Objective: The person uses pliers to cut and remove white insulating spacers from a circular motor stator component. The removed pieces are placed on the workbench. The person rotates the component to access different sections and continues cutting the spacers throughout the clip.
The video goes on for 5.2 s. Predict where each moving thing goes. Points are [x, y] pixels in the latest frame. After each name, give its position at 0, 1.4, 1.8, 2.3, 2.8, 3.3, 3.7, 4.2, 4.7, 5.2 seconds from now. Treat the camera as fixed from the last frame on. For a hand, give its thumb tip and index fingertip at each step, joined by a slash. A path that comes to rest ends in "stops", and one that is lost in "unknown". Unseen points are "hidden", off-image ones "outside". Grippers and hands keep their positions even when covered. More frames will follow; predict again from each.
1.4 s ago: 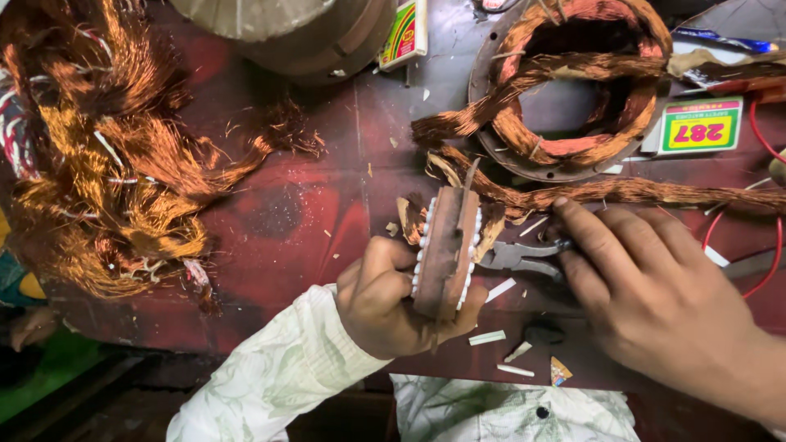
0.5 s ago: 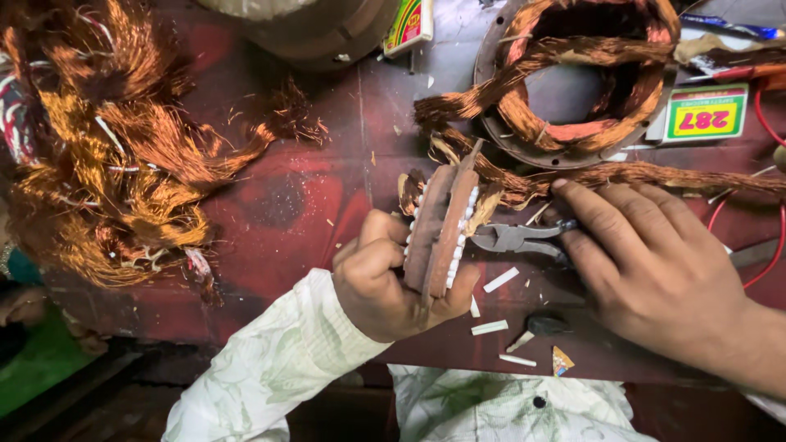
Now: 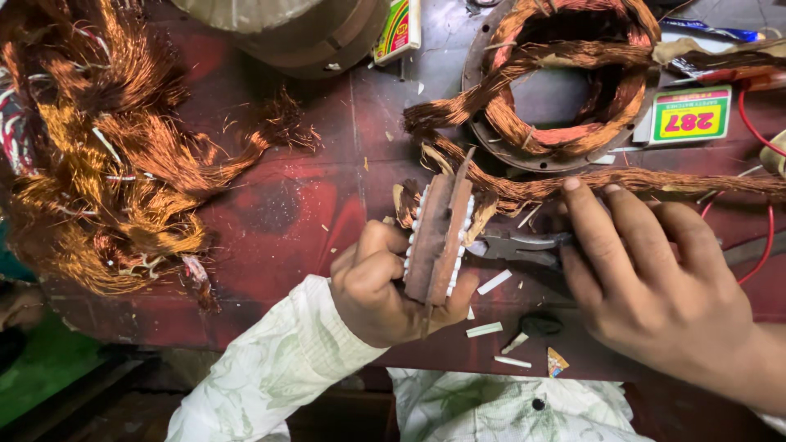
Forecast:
small round motor stator with white spacers: [440, 238] [425, 225] [423, 225] [429, 230] [442, 240] [430, 225] [412, 235] [412, 254] [414, 258] [417, 263]
metal cutting pliers: [526, 249] [519, 234] [519, 239] [518, 248] [521, 254] [527, 239] [536, 219] [507, 249] [501, 253] [501, 257]
left hand: [474, 282]/[392, 262] [451, 257]/[381, 243] [446, 248]/[381, 236] [454, 262]/[379, 243] [459, 280]/[388, 254] [408, 343]/[371, 227] [419, 315]/[362, 246] [429, 313]/[368, 253] [435, 322]/[370, 257] [446, 323]/[373, 270]
right hand: [586, 253]/[585, 218] [581, 249]/[576, 216] [577, 247]/[581, 213] [585, 284]/[564, 236] [589, 303]/[563, 245] [596, 277]/[568, 233] [604, 263]/[576, 216] [573, 297]/[541, 242] [569, 303]/[539, 245] [569, 309]/[543, 254]

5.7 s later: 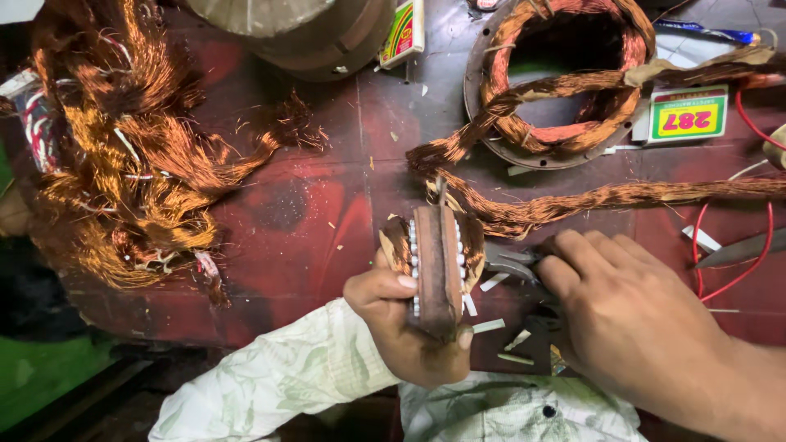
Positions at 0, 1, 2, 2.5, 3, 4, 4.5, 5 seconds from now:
small round motor stator with white spacers: [436, 264] [424, 253] [416, 251] stops
metal cutting pliers: [518, 263] [524, 254] [522, 229] [522, 248] [519, 251] [521, 246] [520, 245] [578, 264]
left hand: [473, 323]/[398, 280] [447, 309]/[382, 256] [439, 308]/[376, 252] [439, 302]/[378, 248] [436, 310]/[375, 250] [437, 307]/[376, 248] [448, 306]/[385, 250] [431, 302]/[376, 247]
right hand: [568, 329]/[557, 280] [596, 300]/[573, 258] [587, 296]/[565, 235] [595, 318]/[550, 244] [596, 315]/[550, 244] [600, 307]/[555, 244] [600, 310]/[554, 246] [659, 312]/[604, 258]

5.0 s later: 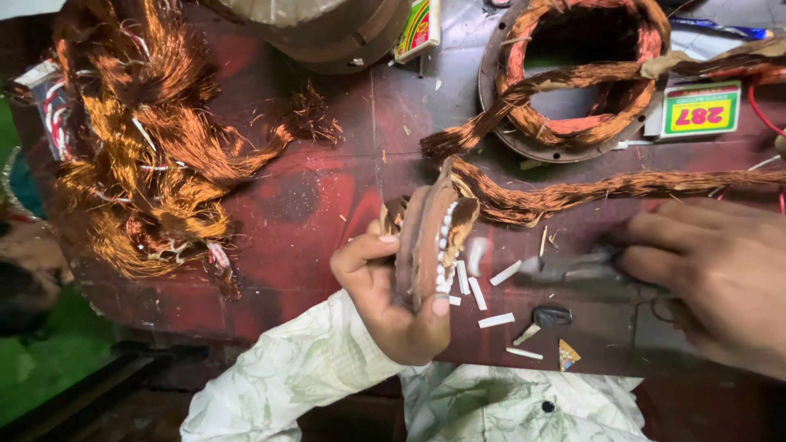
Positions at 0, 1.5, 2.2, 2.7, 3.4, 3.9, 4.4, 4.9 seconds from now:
small round motor stator with white spacers: [427, 242] [438, 242] [437, 236] [435, 238] [467, 248] [467, 243] [468, 235] [469, 236]
metal cutting pliers: [587, 262] [549, 228] stops
left hand: [439, 295]/[386, 240] [460, 312]/[398, 235] [444, 291]/[388, 226] [444, 299]/[400, 235] [471, 311]/[450, 248] [464, 327]/[423, 226] [464, 305]/[428, 219] [458, 305]/[430, 209]
right hand: [669, 311]/[613, 255] [563, 272]/[500, 238] [544, 273]/[481, 232] [543, 260]/[486, 224] [554, 261]/[522, 240] [554, 259]/[538, 236] stops

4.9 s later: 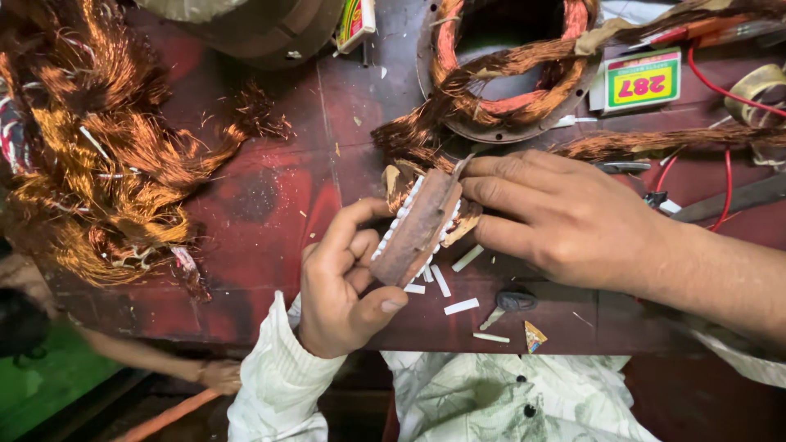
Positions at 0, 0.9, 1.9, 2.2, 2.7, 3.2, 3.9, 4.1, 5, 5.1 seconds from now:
small round motor stator with white spacers: [419, 227] [411, 219] [387, 231] [365, 244] [390, 240] [388, 248] [397, 261] [384, 259] [405, 267] [408, 268]
metal cutting pliers: [502, 213] [502, 213] [502, 213] [515, 207] [542, 249] [540, 271] [501, 246] stops
white insulating spacer strip: hidden [467, 237] [467, 237] [467, 237] [470, 250] [450, 257] stops
left hand: [401, 297]/[384, 203] [390, 276]/[391, 203] [403, 299]/[304, 199] [413, 320]/[325, 216] [428, 317]/[402, 234] [391, 310]/[390, 247] [426, 410]/[433, 286] [415, 391]/[424, 266] [440, 426]/[419, 318] [444, 422]/[414, 317]
right hand: [505, 246]/[490, 220] [517, 240]/[466, 217] [553, 242]/[504, 208] [547, 241]/[564, 208] [588, 262]/[598, 231] [580, 294]/[577, 254] [563, 263]/[542, 222] [567, 259]/[540, 226] [565, 272]/[540, 243] [566, 269]/[537, 241]

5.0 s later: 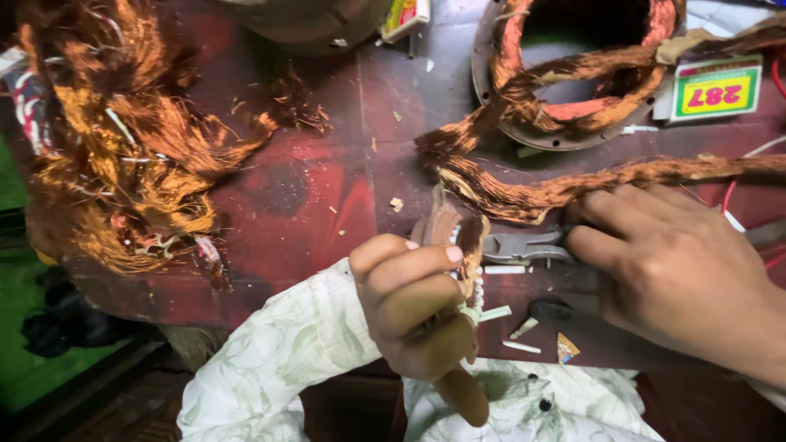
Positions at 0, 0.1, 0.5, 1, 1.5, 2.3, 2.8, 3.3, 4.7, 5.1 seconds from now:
small round motor stator with white spacers: [452, 264] [455, 265] [449, 253] [434, 251] [430, 253] [418, 249] [427, 237] [439, 237] [440, 248] [440, 250]
metal cutting pliers: [536, 246] [537, 246] [531, 241] [535, 249] [519, 249] [506, 249] [508, 243] [524, 240] [529, 250] [538, 247]
left hand: [486, 429]/[466, 318] [489, 425]/[459, 316] [478, 422]/[477, 306] [456, 387]/[443, 295] [466, 393]/[445, 302] [441, 337]/[424, 313] [483, 374]/[455, 301] [449, 334]/[435, 291] [444, 315]/[443, 303] [452, 342]/[444, 312]
right hand: [606, 276]/[582, 245] [608, 273]/[581, 243] [584, 295]/[584, 245] [608, 276]/[584, 241] [581, 260]/[564, 212] [566, 261]/[588, 219] [575, 251]/[587, 214] [596, 258]/[578, 217] [598, 256]/[590, 230] [604, 235]/[603, 223]

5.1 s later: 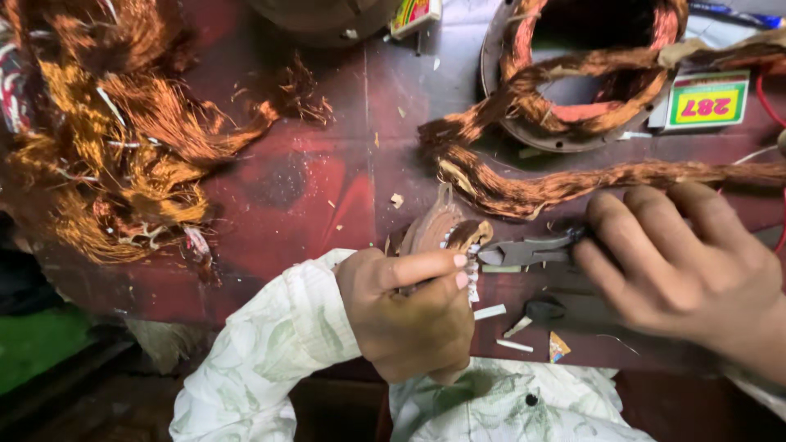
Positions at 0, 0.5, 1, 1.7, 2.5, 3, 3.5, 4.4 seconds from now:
small round motor stator with white spacers: [445, 252] [442, 261] [435, 269] [440, 265] [439, 256] [438, 261] stops
metal cutting pliers: [537, 250] [536, 254] [538, 266] [540, 270] [540, 264] [546, 260] [546, 273] [533, 247]
left hand: [457, 343]/[448, 313] [460, 333]/[447, 313] [452, 316]/[437, 319] [454, 286]/[444, 308] [465, 305]/[442, 301] [460, 332]/[447, 296] [465, 299]/[448, 301] [457, 281]/[451, 299]
right hand: [601, 240]/[599, 227] [598, 235]/[595, 228] [600, 252]/[593, 244] [601, 259]/[589, 250] [612, 249]/[587, 229] [622, 243]/[600, 234] [604, 249]/[576, 231] [595, 223]/[563, 195]

